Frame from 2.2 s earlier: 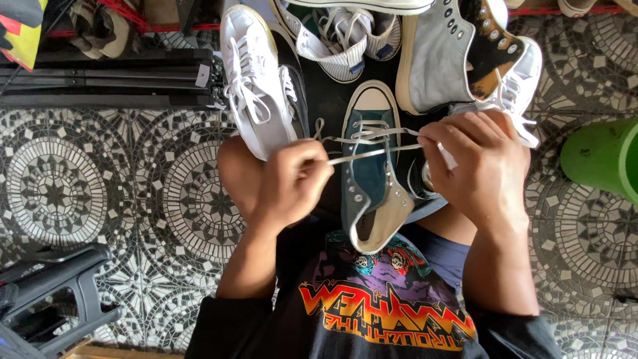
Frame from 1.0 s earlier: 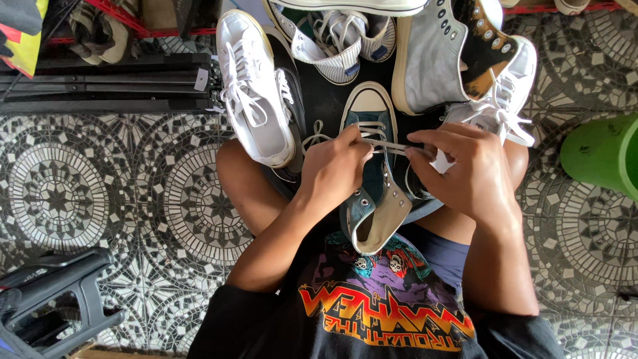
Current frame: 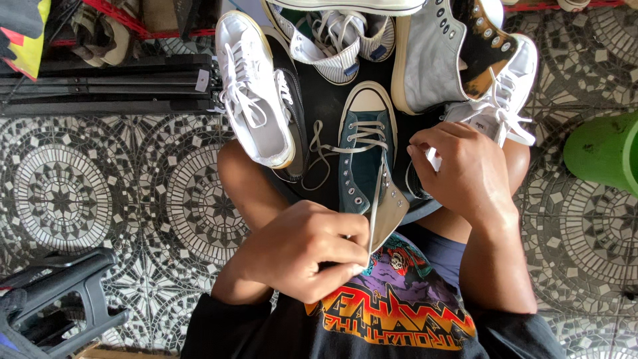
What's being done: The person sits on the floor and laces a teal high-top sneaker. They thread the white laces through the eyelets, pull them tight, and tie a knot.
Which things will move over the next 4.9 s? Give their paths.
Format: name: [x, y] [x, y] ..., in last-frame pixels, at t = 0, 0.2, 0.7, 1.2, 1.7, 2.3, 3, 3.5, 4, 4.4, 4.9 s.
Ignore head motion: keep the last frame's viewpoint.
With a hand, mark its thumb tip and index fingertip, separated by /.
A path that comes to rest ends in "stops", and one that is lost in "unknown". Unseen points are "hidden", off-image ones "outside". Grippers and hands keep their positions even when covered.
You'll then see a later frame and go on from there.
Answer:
white shoelace: [375, 160] [373, 159] [369, 138] [365, 141] [362, 142] [355, 146] [342, 155] [379, 134] [365, 142] [362, 137] [361, 122]
teal high-top sneaker: [371, 170] [371, 170] [372, 173] [371, 174] [369, 174] [349, 206] [349, 206] [357, 175] [361, 179] stops
left hand: [359, 259]/[352, 268] [365, 231]/[361, 244] [381, 174]/[370, 156] [364, 171]/[355, 174] [362, 169]/[354, 169] [378, 147]/[403, 130] [371, 151]/[383, 133] [330, 164]/[342, 136] [341, 147]/[338, 155] [339, 135]/[364, 114] [323, 125]/[335, 118]
right hand: [416, 145]/[415, 146] [407, 146]/[406, 147] [387, 151]/[388, 143] [376, 153]/[379, 141] [374, 154]/[377, 141] [375, 152]/[376, 104] [381, 148]/[379, 140] unknown

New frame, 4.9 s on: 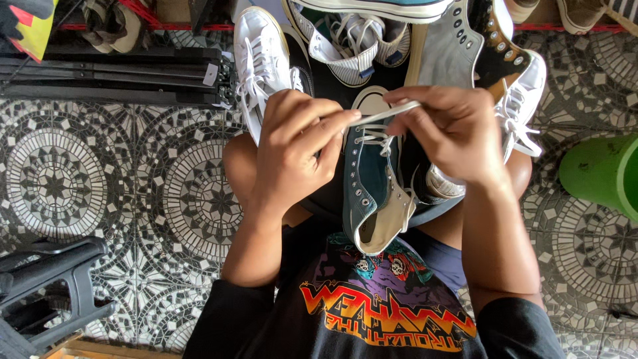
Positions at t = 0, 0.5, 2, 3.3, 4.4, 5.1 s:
white shoelace: [379, 120] [384, 136] [391, 138] [380, 124] [375, 125] [369, 141]
left hand: [342, 120]/[356, 113] [371, 131]/[380, 97] [372, 140]/[375, 115] [326, 149]/[343, 143] [306, 149]/[314, 166] [351, 143]/[363, 161]
right hand: [402, 108]/[388, 98] [416, 129]/[385, 111] [402, 111]/[402, 106] [437, 102]/[436, 86] [469, 80]/[471, 110] [368, 147]/[364, 137]

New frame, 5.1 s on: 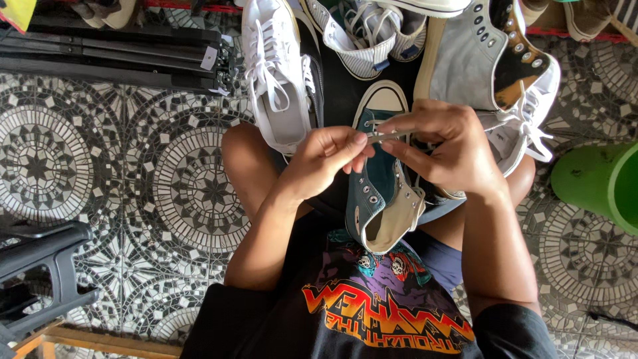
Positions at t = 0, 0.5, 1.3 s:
white shoelace: [384, 137] [385, 135] [365, 139]
left hand: [365, 138]/[374, 157] [368, 140]/[375, 159] [372, 179]/[357, 157]
right hand: [383, 143]/[379, 132] [373, 140]/[366, 133] [366, 135]/[361, 133]

